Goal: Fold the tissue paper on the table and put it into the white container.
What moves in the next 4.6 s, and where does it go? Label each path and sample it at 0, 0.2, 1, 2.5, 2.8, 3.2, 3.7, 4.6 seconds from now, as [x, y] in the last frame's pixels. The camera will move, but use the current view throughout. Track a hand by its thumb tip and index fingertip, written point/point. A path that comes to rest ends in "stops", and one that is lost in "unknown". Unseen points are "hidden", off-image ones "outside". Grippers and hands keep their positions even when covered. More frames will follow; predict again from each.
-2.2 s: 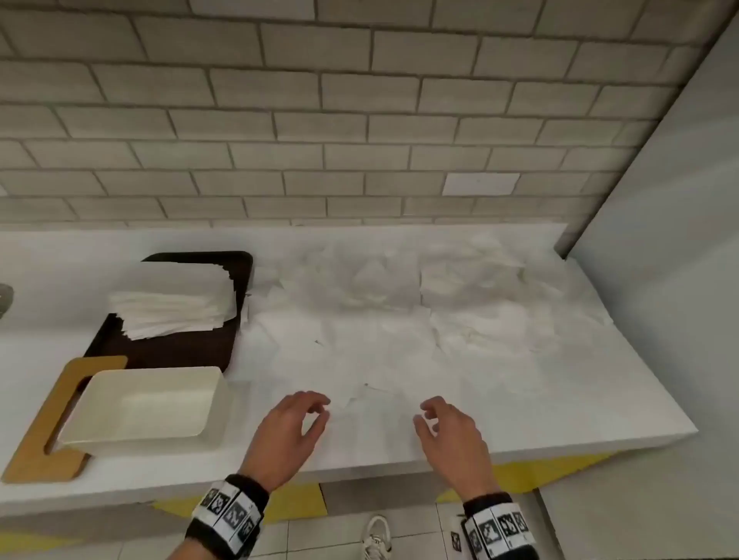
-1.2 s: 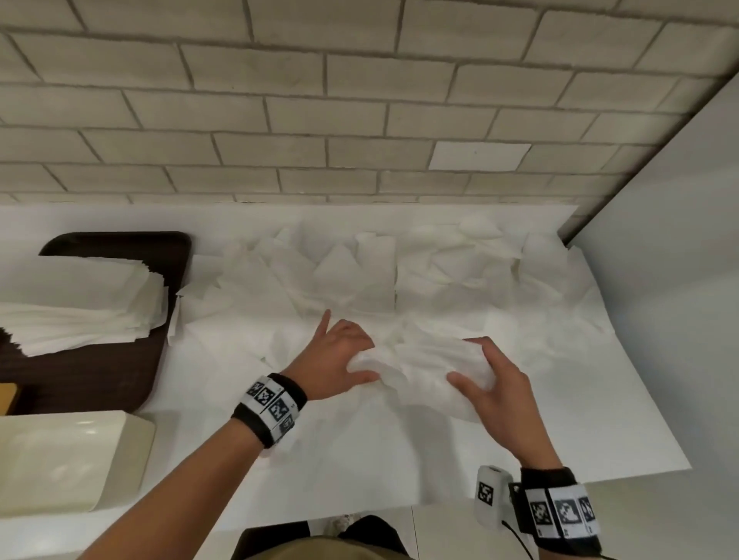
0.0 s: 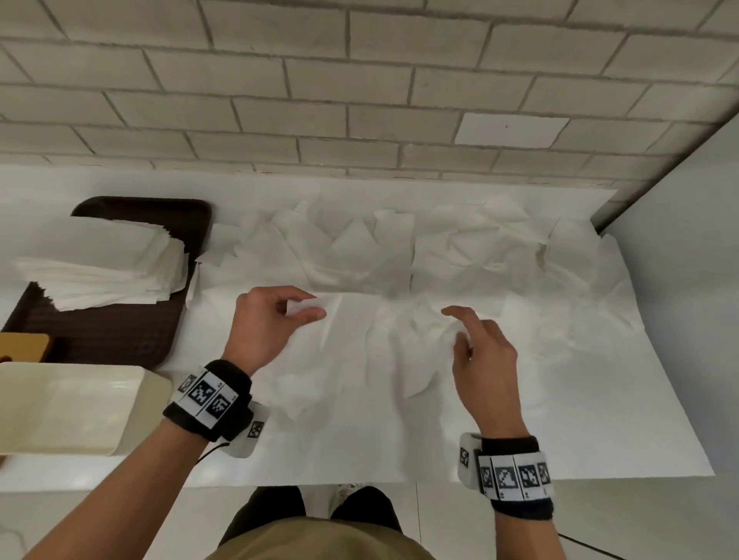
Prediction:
white tissue sheet: [329, 346] [287, 338] outside [38, 393] [98, 403] [81, 403] [81, 403] hidden
white tissue sheet: [425, 344] [407, 306] [69, 374] hidden hidden hidden hidden hidden
white tissue sheet: hidden hidden hidden hidden hidden [308, 378] [308, 378] [124, 372]
left hand: [323, 313]/[314, 307] [276, 294]/[261, 292] outside outside [23, 406]/[19, 365] [115, 398]/[112, 387] [254, 358]/[228, 338] [10, 417]/outside
right hand: [467, 343]/[448, 314] [411, 313]/[395, 305] [70, 414]/[68, 404] [28, 386]/[43, 360] [82, 410]/[63, 377] [294, 362]/[260, 342] [298, 359]/[303, 357] [9, 366]/[25, 372]

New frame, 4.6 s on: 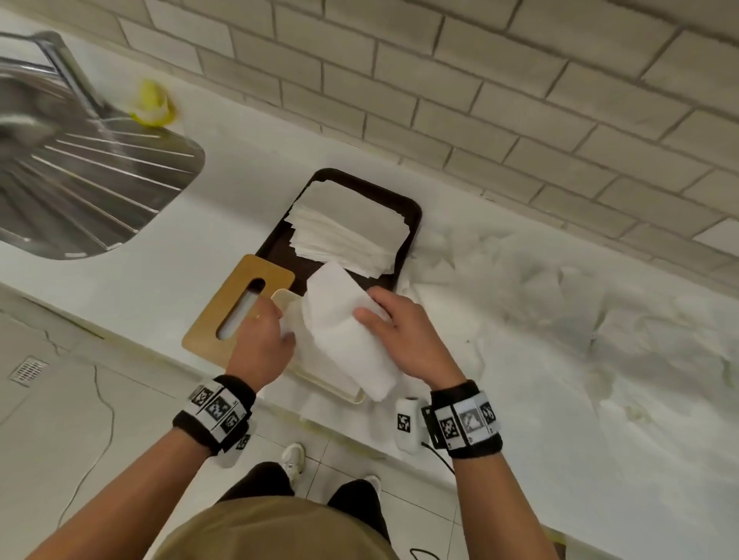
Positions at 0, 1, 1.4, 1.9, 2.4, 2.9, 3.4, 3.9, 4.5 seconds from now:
white tissue sheet: [346, 329] [315, 348] [315, 348] hidden hidden hidden hidden hidden hidden
white tissue sheet: hidden [451, 389] [455, 387] [400, 354] [330, 350] [230, 334] [230, 334] [230, 334] hidden
white tissue sheet: hidden [508, 377] [519, 371] [508, 372] [493, 331] [417, 281] [279, 290] [221, 276] [265, 317]
left hand: [289, 335]/[277, 318] [432, 379]/[438, 354] [446, 377]/[442, 362] [392, 309]/[392, 312] [290, 341]/[296, 332] [405, 329]/[407, 241] [284, 283]/[283, 257] [255, 275]/[259, 267] [280, 279]/[284, 278]
right hand: [359, 307]/[361, 314] [513, 355]/[563, 376] [541, 363]/[548, 368] [522, 353]/[524, 345] [515, 315]/[511, 308] [453, 269]/[471, 260] [357, 313]/[354, 307] [337, 343]/[346, 330] [354, 344]/[376, 338]

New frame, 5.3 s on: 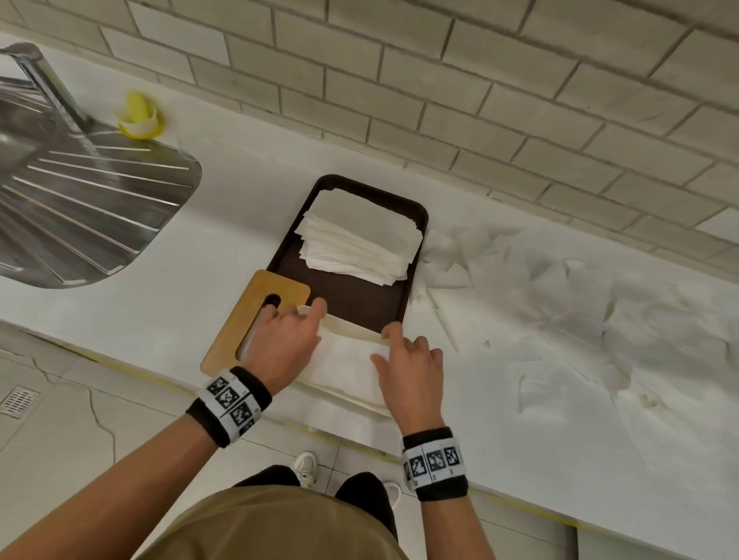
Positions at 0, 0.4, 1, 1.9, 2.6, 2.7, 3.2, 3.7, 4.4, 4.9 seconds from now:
white tissue sheet: [342, 363] [383, 354] [383, 354] [383, 354] [383, 354] [383, 354] hidden hidden hidden hidden
white tissue sheet: [460, 314] [458, 298] [542, 314] [334, 319] [340, 294] [344, 298] [355, 354] [357, 365] [405, 371] [405, 371]
white tissue sheet: [540, 390] [540, 390] [540, 390] [540, 390] [540, 390] [540, 390] [540, 390] [540, 390] [557, 396] [543, 362]
left hand: [314, 348]/[316, 318] [354, 330]/[351, 317] [516, 330]/[484, 231] [294, 260]/[286, 290] [343, 261]/[344, 256] [331, 250]/[329, 247] [313, 340]/[313, 313] [313, 372]/[323, 357] [391, 370]/[384, 358] [534, 373]/[522, 347]
right hand: [373, 362]/[386, 344] [451, 314]/[462, 281] [532, 316]/[524, 299] [376, 347]/[399, 336] [348, 326]/[362, 288] [368, 330]/[373, 312] [399, 366]/[401, 353] [378, 367]/[385, 359] [537, 393]/[552, 380] [547, 359]/[559, 361]

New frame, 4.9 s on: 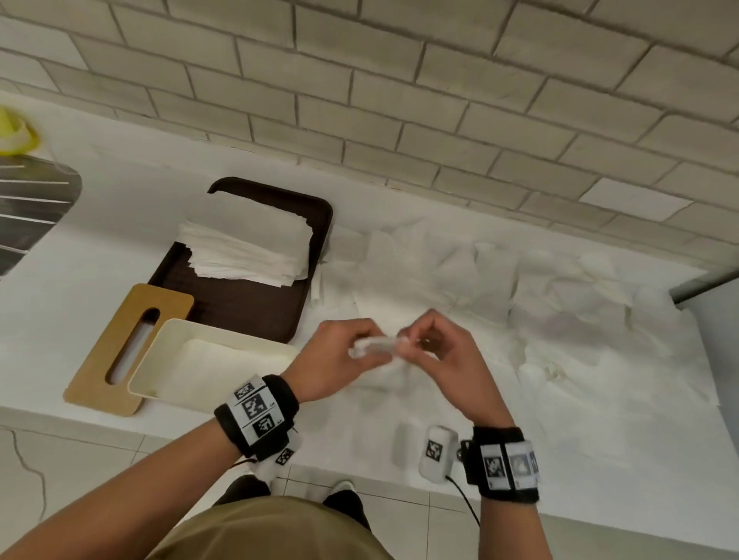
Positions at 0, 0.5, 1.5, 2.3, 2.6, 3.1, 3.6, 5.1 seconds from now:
white tissue sheet: [379, 349] [313, 309] hidden hidden hidden hidden hidden hidden
white tissue sheet: [381, 283] [385, 267] [184, 335] [198, 349] [198, 349] [198, 349] [198, 349] hidden
white tissue sheet: hidden hidden hidden [323, 281] [311, 284] [310, 293] [294, 296] hidden
white tissue sheet: hidden hidden hidden [350, 247] [350, 247] [373, 248] [330, 238] [168, 353]
left hand: [394, 360]/[388, 335] [307, 302]/[303, 291] [199, 314]/[208, 301] [218, 349]/[207, 324] [286, 330]/[279, 291] [312, 278]/[295, 263] [291, 261]/[304, 272] [143, 297]/[192, 295]
right hand: [398, 345]/[411, 345] [389, 277]/[399, 275] [199, 335]/[263, 282] [311, 290]/[338, 275] [318, 301]/[327, 294] [370, 253]/[388, 238] [331, 232]/[335, 207] [193, 333]/[224, 326]

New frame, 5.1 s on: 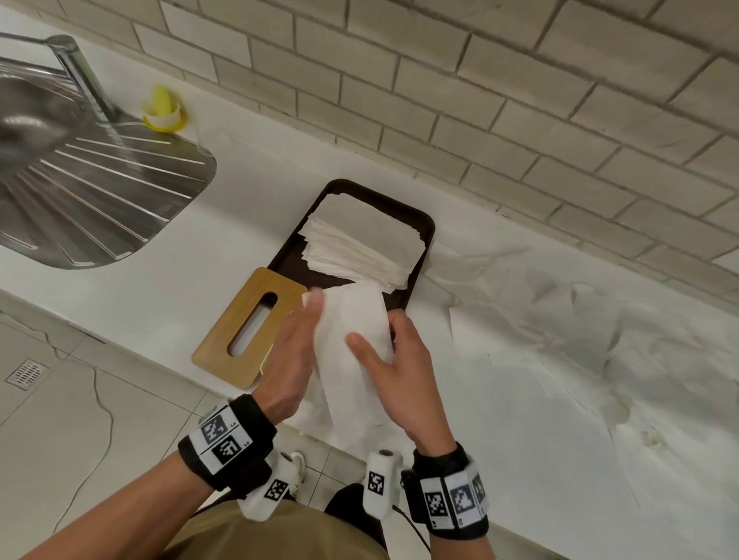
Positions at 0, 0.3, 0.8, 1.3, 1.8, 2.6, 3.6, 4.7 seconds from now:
white tissue sheet: [350, 352] [346, 337] [378, 356] [378, 356] [378, 356] [378, 356] hidden hidden
white tissue sheet: hidden [486, 327] [486, 327] [483, 316] [464, 306] [513, 272] [324, 370] [319, 368]
bunch of white tissue sheets: hidden hidden [481, 276] [481, 276] [467, 281] [575, 272] [232, 264] [250, 305]
left hand: [322, 293]/[357, 298] [315, 293]/[289, 283] [335, 352]/[326, 315] [495, 334]/[468, 292] [455, 291]/[448, 282] [511, 252]/[520, 244] [236, 270]/[229, 255] [255, 316]/[250, 306]
right hand: [351, 333]/[373, 331] [370, 355]/[407, 328] [436, 328]/[450, 318] [477, 311]/[477, 304] [452, 301]/[447, 261] [605, 260]/[608, 243] [350, 353]/[349, 350] [340, 335]/[345, 319]

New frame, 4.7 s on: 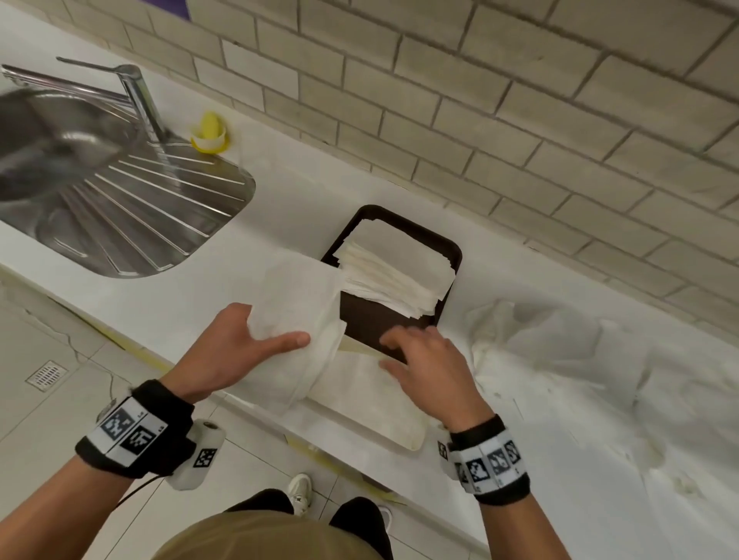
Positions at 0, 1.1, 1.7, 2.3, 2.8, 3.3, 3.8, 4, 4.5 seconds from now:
bunch of white tissue sheets: [294, 323] [303, 333] [328, 345] [335, 359] [339, 336] [354, 329] [365, 340] [375, 336] [363, 338]
left hand: [306, 336]/[298, 325] [303, 363]/[300, 343] [309, 309]/[293, 341] [344, 312]/[347, 324] [345, 303]/[346, 320] [356, 319]/[369, 315] [341, 284]/[322, 318] [349, 290]/[328, 325] [355, 303]/[374, 303]
right hand: [378, 358]/[383, 343] [388, 346]/[392, 338] [351, 325]/[393, 332] [339, 341]/[350, 327] [348, 351]/[367, 338] [351, 307]/[372, 303] [395, 347]/[424, 352] [386, 363]/[422, 365] [383, 307]/[400, 296]

